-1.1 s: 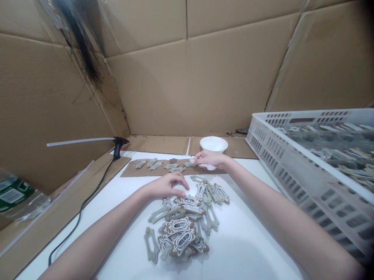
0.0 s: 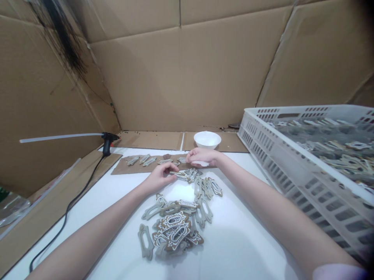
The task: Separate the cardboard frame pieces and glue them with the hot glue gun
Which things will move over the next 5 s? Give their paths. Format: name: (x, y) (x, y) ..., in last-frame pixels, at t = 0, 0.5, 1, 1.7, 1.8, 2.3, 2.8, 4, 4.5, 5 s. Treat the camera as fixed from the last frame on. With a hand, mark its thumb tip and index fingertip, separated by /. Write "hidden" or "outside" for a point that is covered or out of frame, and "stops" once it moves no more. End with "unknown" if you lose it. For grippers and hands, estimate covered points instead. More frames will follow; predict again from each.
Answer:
small white wad: (201, 163) (201, 164) (202, 164) (196, 170) (195, 171) (191, 175) (195, 162) (191, 159) (180, 162) (177, 162)
ornate cardboard frame piece: (181, 175) (176, 173) (180, 172) (176, 172) (175, 171) (172, 166) (166, 162) (165, 162) hidden hidden
left hand: (177, 177)/(179, 173) (170, 175)/(177, 171) (174, 178)/(175, 175) (175, 177)/(173, 173) (175, 176)/(173, 173) (174, 170)/(170, 168) (161, 162)/(161, 161) (147, 153)/(149, 154) (186, 167)/(182, 161) (182, 164)/(181, 159)
right hand: (187, 164)/(188, 164) (184, 163)/(192, 164) (183, 163)/(193, 164) (179, 174)/(187, 172) (178, 173)/(187, 171) (176, 167)/(183, 164) (180, 153)/(186, 156) (184, 144)/(190, 151) (179, 147)/(185, 156) (178, 149)/(180, 156)

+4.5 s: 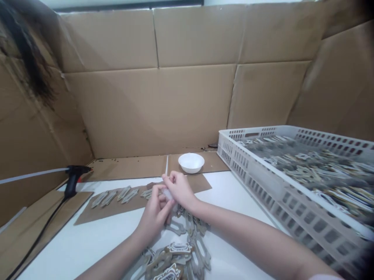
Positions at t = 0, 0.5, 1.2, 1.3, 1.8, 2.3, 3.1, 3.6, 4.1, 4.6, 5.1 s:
small white wad: (168, 194) (164, 194) (163, 203) (164, 203) (166, 204) (220, 213) (224, 236) (235, 225) (233, 229) stops
ornate cardboard frame piece: hidden hidden hidden hidden hidden hidden (179, 203) (183, 202) (184, 198) (185, 198) (189, 206)
left hand: (174, 199)/(170, 192) (169, 196)/(168, 190) (160, 195)/(160, 197) (160, 195)/(159, 199) (166, 190)/(167, 197) (185, 200)/(189, 201) (195, 221)/(189, 225) (182, 205)/(185, 197) (180, 198)/(181, 194) (184, 202)/(186, 187) (190, 211)/(189, 206)
right hand: (165, 176)/(173, 185) (164, 178)/(166, 185) (159, 183)/(160, 193) (158, 184)/(161, 194) (169, 184)/(166, 191) (205, 203)/(208, 209) (208, 229)/(212, 234) (216, 218)/(220, 219) (215, 227)/(223, 231) (214, 223)/(218, 228) (213, 225)/(223, 233)

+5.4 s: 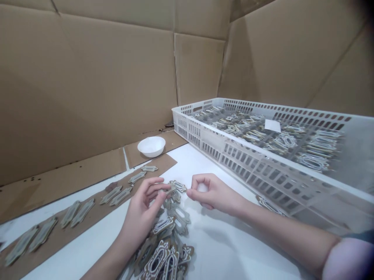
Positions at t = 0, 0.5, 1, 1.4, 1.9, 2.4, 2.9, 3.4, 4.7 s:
ornate cardboard frame piece: (165, 191) (173, 195) (176, 200) (173, 193) (137, 182) (137, 180) (140, 182) stops
left hand: (165, 191)/(163, 181) (174, 200)/(175, 186) (178, 206)/(180, 198) (172, 197)/(170, 191) (139, 184)/(142, 183) (146, 187)/(149, 184) (153, 192)/(156, 190) (153, 192)/(153, 195) (152, 192)/(155, 194)
right hand: (185, 193)/(198, 196) (187, 193)/(188, 191) (187, 198)/(192, 195) (187, 187)/(196, 182) (192, 172)/(196, 184) (187, 187)/(188, 188) (185, 192)/(188, 192) (185, 193)/(188, 194) (184, 197)/(186, 195)

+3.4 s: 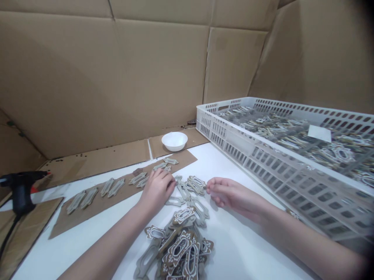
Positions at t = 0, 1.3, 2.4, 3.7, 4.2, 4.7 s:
small white wad: hidden hidden (223, 192) (222, 202) stops
ornate cardboard frame piece: (174, 201) (174, 201) (186, 196) (204, 201) (202, 201) (203, 198)
left hand: (174, 182)/(175, 184) (173, 182)/(175, 184) (182, 201)/(181, 196) (204, 207)/(204, 207) (197, 201)/(196, 205) (199, 203)/(196, 205)
right hand: (208, 188)/(210, 189) (207, 191)/(208, 190) (216, 198)/(212, 192) (208, 206)/(217, 201) (206, 207)/(215, 200) (206, 202)/(209, 195)

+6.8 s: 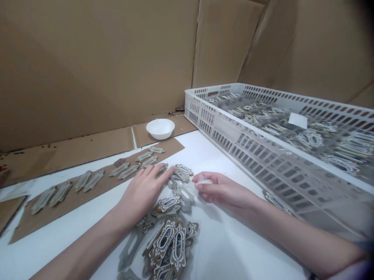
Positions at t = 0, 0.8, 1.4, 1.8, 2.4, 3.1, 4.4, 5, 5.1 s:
small white wad: (204, 183) (204, 191) (205, 190) (205, 191) (207, 188) (211, 182) (204, 187) (201, 188) (199, 189)
ornate cardboard frame piece: (172, 183) (184, 187) (185, 195) (187, 194) (184, 193) (161, 170) (115, 194) stops
ornate cardboard frame piece: (169, 203) (169, 203) (169, 203) (169, 203) (169, 203) (169, 203) (170, 205) (168, 189) (173, 188)
left hand: (161, 180)/(172, 168) (179, 190)/(180, 185) (183, 201)/(189, 201) (181, 203)/(186, 203) (179, 201)/(181, 201) (161, 172)/(165, 160) (168, 214)/(159, 212) (166, 188)/(163, 198) (170, 188)/(169, 196)
right hand: (197, 189)/(195, 183) (193, 199)/(194, 194) (194, 195)/(194, 192) (190, 195)/(196, 193) (191, 190)/(198, 191) (196, 181)/(203, 183) (191, 188)/(197, 189) (196, 179)/(194, 185) (195, 183)/(193, 186)

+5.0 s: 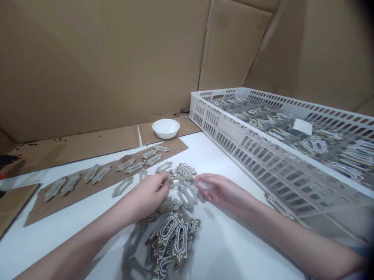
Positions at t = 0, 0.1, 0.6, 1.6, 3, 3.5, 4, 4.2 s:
ornate cardboard frame piece: (172, 185) (177, 184) (186, 185) (189, 187) (189, 189) (190, 189) (172, 171) (179, 177)
left hand: (171, 183)/(168, 193) (175, 184)/(173, 192) (185, 188)/(188, 181) (187, 194)/(186, 195) (186, 196)/(186, 188) (186, 197)/(187, 195) (173, 176)/(174, 169) (176, 179)/(179, 172)
right hand: (200, 177)/(198, 182) (199, 180)/(197, 183) (194, 187)/(192, 192) (197, 188)/(194, 189) (196, 187)/(198, 190) (196, 189)/(203, 187) (195, 182)/(200, 183) (193, 188)/(194, 188)

